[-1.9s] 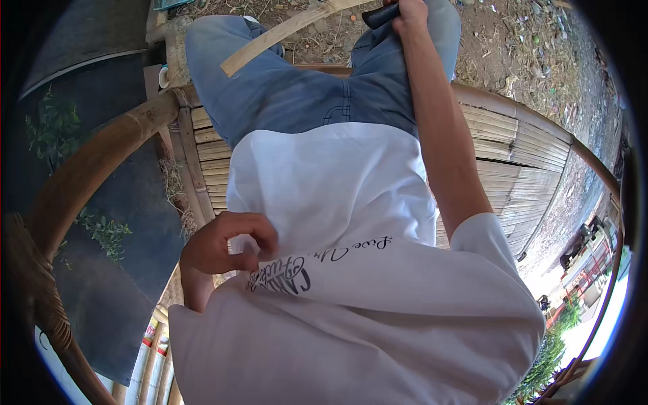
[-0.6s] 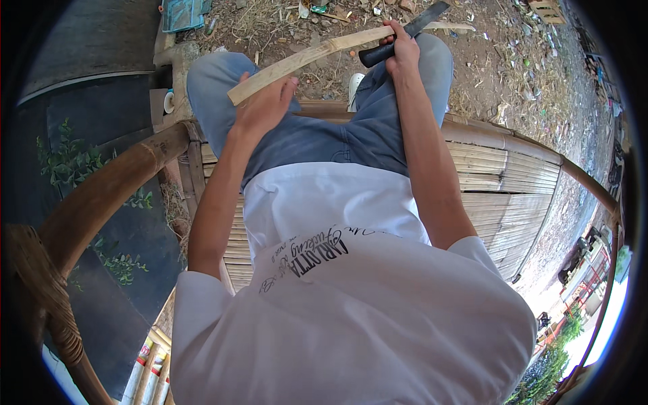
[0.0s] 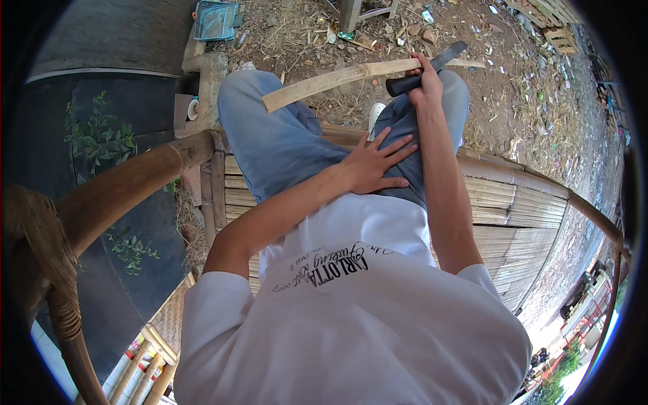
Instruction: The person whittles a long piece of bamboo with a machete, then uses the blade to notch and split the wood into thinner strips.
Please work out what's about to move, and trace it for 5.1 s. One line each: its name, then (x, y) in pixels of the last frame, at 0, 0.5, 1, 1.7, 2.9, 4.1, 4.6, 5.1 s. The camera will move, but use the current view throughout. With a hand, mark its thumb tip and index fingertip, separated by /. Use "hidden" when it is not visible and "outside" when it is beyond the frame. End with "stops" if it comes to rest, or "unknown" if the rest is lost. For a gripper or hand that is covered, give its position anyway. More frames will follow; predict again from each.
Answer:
long pale bamboo strip: (370, 70) (401, 49) (393, 61) (395, 82) (367, 63) (420, 98) stops
black-handled machete: (433, 65) (452, 58) (449, 52) (454, 58) (415, 29) (437, 106) (434, 107) (431, 105)
left hand: (399, 169)/(398, 136) (254, 73)/(225, 68) (247, 81)/(238, 68) (295, 111)/(281, 95) (323, 134)/(322, 124) (327, 115)/(342, 97) (317, 111)/(308, 88) (318, 127)/(319, 108)
right hand: (419, 52)/(414, 53) (445, 44)/(438, 43) (433, 39)/(425, 41) (440, 51)/(434, 54) (405, 42)/(400, 51) (443, 116)/(424, 125) (436, 116)/(422, 131) (434, 114)/(421, 129)

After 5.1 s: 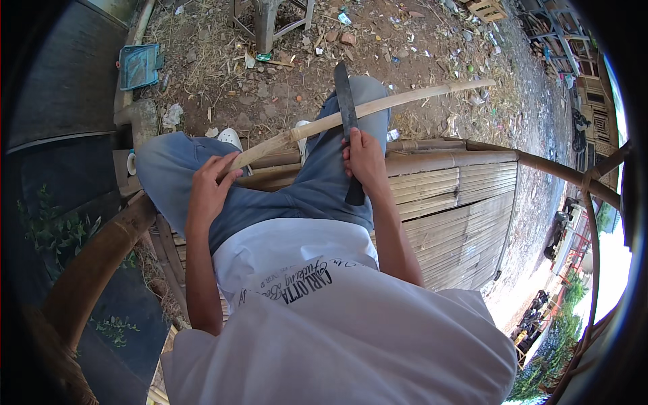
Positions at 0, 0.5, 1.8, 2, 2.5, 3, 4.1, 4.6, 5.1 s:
black-handled machete: (349, 119) (381, 117) (307, 133) (310, 130) (308, 125) (301, 127) (305, 127) (309, 125) (312, 124)
left hand: (240, 172)/(237, 153) (213, 156)/(212, 139) (250, 158)/(245, 142) (252, 158)/(246, 143) (254, 158)/(236, 131) (254, 158)/(233, 128) (256, 157)/(237, 133) (256, 156)/(241, 135) (255, 157)/(242, 139)
right hand: (355, 127)/(344, 146) (385, 126)/(378, 144) (307, 150)/(314, 169) (316, 142)/(319, 163) (308, 139)/(310, 161) (303, 139)/(305, 158) (307, 139)/(309, 159) (307, 143)/(311, 162) (313, 140)/(314, 161)

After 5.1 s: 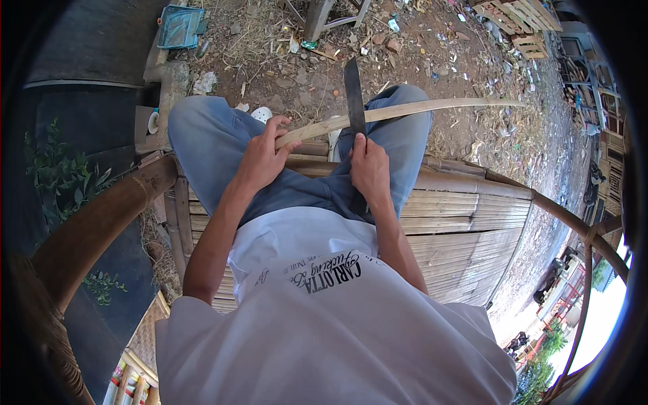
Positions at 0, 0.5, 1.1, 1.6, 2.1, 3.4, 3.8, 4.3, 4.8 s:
long pale bamboo strip: (384, 112) (384, 111) (383, 111) (379, 104) (362, 83) (347, 31) (347, 11) (346, 67) outside
black-handled machete: (357, 122) (354, 122) (342, 127) (423, 97) (390, 79) (365, 34) (351, 6) (439, 22) (453, 103)
left hand: (295, 141)/(285, 120) (294, 140)/(285, 122) (297, 135)/(286, 118) (289, 124)/(285, 112) (260, 79)/(262, 70) (237, 42)/(259, 15) (422, 85)/(429, 87) (323, 27)/(330, 31) outside
right hand: (356, 137)/(351, 158) (357, 136)/(352, 157) (344, 137)/(342, 158) (419, 102)/(422, 113) (388, 94)/(396, 85) (359, 42)/(372, 45) (355, 20)/(360, 22) (434, 23)/(437, 36) (451, 117)/(443, 115)

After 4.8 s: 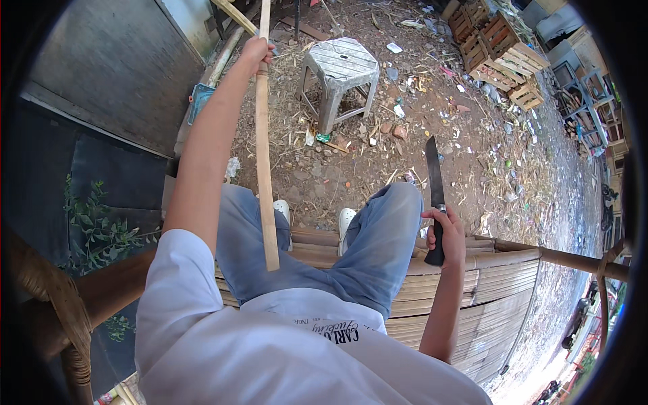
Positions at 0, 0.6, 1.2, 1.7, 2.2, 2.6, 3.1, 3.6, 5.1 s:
long pale bamboo strip: (262, 96) (353, 127) (306, 174) (310, 190) (297, 206) (301, 191) (306, 182) (307, 182) (296, 208)
black-handled machete: (437, 195) (308, 126) (369, 139) (356, 146) (361, 147) (339, 147) (333, 162) (323, 167) (334, 160)
left hand: (265, 43)/(270, 44) (367, 104)/(374, 118) (287, 205)/(286, 215) (311, 196)/(305, 205) (286, 219)/(287, 231) (316, 181)/(315, 189) (310, 182)/(304, 193) (310, 184)/(302, 193) (295, 161)/(321, 182)
right hand: (435, 209)/(430, 207) (302, 165)/(295, 164) (353, 156)/(360, 167) (333, 156)/(344, 159) (340, 152)/(350, 160) (332, 154)/(337, 167) (345, 177)/(351, 180) (341, 181)/(349, 183) (351, 172)/(357, 173)

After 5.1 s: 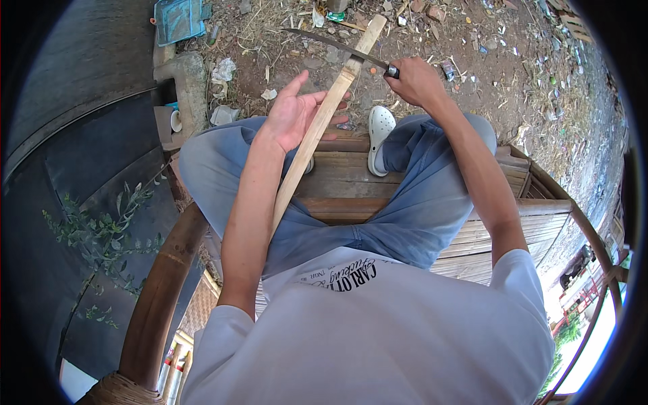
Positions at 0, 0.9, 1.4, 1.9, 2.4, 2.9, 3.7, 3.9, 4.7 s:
long pale bamboo strip: (314, 137) (306, 157) (298, 171) (298, 170) (298, 165) (298, 162) (306, 164) (307, 166) (298, 153)
black-handled machete: (362, 57) (391, 40) (309, 148) (310, 132) (314, 122) (320, 109) (329, 102) (327, 108) (320, 119)
left hand: (305, 71)/(346, 94) (293, 205)/(274, 193) (294, 200)/(285, 200) (293, 199)/(283, 196) (291, 198)/(283, 194) (291, 195)/(281, 191) (294, 201)/(285, 195) (294, 202)/(284, 196) (292, 193)/(287, 188)
right hand: (388, 77)/(396, 76) (369, 44)/(367, 48) (338, 163)/(344, 154) (341, 151)/(354, 146) (342, 145)/(353, 141) (350, 128)/(363, 126) (355, 124)/(365, 122) (361, 121)/(371, 120) (343, 148)/(354, 141)

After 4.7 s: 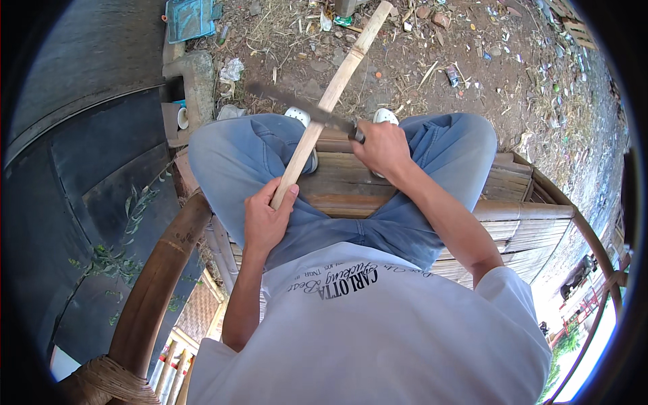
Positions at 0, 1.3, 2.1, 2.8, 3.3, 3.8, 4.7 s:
black-handled machete: (326, 118) (305, 142) (309, 138) (343, 71) (345, 73) (341, 71) (362, 64)
right hand: (348, 147)/(358, 141) (339, 153)/(347, 146) (343, 149)/(353, 142) (355, 107)/(363, 105) (361, 98)/(372, 96) (369, 86)/(378, 89) (368, 115)/(378, 111)

